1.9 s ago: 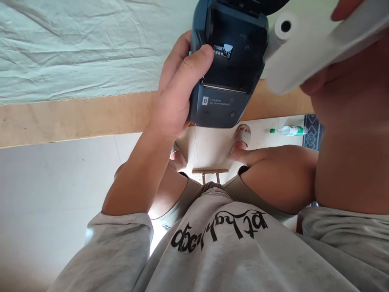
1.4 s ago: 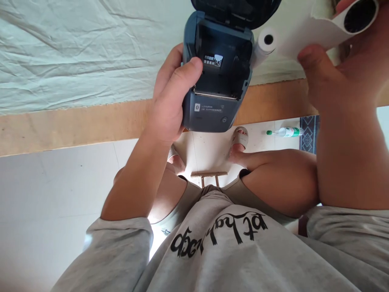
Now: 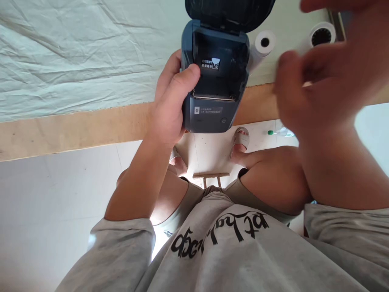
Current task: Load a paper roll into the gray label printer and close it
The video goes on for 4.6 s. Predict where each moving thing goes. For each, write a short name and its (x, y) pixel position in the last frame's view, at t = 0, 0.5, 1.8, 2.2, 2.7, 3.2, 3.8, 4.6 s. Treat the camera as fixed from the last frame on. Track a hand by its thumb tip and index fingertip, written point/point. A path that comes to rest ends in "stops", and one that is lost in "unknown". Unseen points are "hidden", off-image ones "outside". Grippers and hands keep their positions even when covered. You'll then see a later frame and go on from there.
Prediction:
thick white paper roll with narrow core: (261, 49) (260, 74) (239, 58) (220, 74) (224, 82) (227, 109) (218, 111) (218, 113)
left hand: (194, 56)/(207, 61) (195, 61)/(206, 58) (185, 56)/(203, 59) (197, 53)/(211, 57) (212, 88)/(198, 18) (218, 119)/(213, 36) (204, 96)/(205, 55) (216, 82)/(211, 61)

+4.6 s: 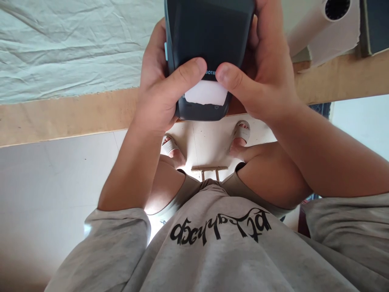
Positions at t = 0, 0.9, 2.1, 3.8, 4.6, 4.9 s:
thick white paper roll with narrow core: (207, 93) (207, 94) (210, 50) (278, 24) (259, 29) (259, 29)
left hand: (205, 56)/(200, 30) (202, 47)/(203, 24) (182, 8)/(203, 24) (178, 20)/(196, 17) (175, 13)/(205, 18) (176, 13)/(218, 20)
right hand: (218, 73)/outside (220, 83)/outside (261, 30)/(251, 29) (287, 14)/(277, 7) unknown

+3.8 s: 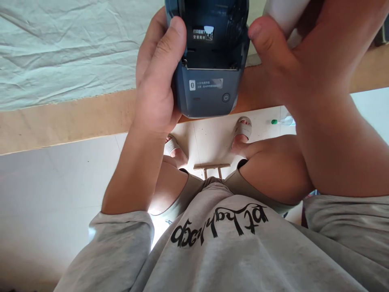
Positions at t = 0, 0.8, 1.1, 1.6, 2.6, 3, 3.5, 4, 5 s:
thin white paper roll with wide black core: (333, 6) (333, 6) (333, 6) (302, 17) (293, 17) (306, 13) (304, 12) (278, 20) (214, 39)
thick white paper roll with narrow core: (286, 15) (264, 21) stops
left hand: (179, 15)/(198, 10) (176, 7)/(208, 11) (176, 7)/(222, 12) (181, 12)/(241, 6) (179, 5)/(216, 15) (177, 13)/(216, 17) (179, 15)/(199, 6) (181, 9)/(199, 6) (179, 23)/(193, 13)

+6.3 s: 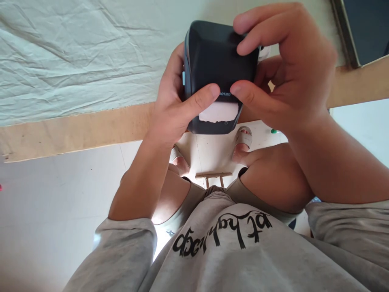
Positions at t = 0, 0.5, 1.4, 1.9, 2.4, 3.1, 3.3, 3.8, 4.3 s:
gray label printer: (218, 75) (218, 72) (214, 69) (219, 64) (222, 74) (213, 75) (212, 75) (216, 72) (216, 72)
thin white paper roll with wide black core: (219, 112) (221, 108) (213, 102) (221, 69) (224, 70) (311, 23) (345, 3) (308, 29) (320, 25)
left hand: (211, 98)/(217, 51) (206, 95)/(216, 43) (184, 68)/(197, 26) (188, 56)/(206, 29) (195, 57)/(224, 31) (186, 56)/(200, 38) (190, 59)/(200, 36) (193, 55)/(208, 33) (189, 58)/(203, 31)
right hand: (237, 92)/(237, 57) (236, 92)/(234, 64) (233, 99)/(231, 62) (293, 42)/(291, 20) (245, 73)/(239, 64) unknown

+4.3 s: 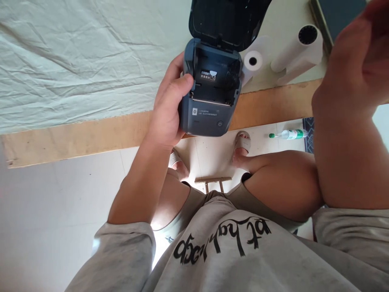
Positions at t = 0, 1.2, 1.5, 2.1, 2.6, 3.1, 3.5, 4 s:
gray label printer: (212, 86) (212, 87) (211, 87) (211, 88) (210, 87) (211, 89) (206, 92) (211, 89)
thick white paper roll with narrow core: (251, 64) (252, 87) (250, 86) (253, 89) (283, 45) (216, 71) (207, 92) (214, 93)
left hand: (187, 74)/(200, 51) (188, 75)/(199, 55) (188, 76)/(199, 53) (188, 74)/(200, 54) (189, 72)/(200, 54) (199, 79)/(205, 56) (202, 89)/(210, 65) (208, 109)/(187, 41)

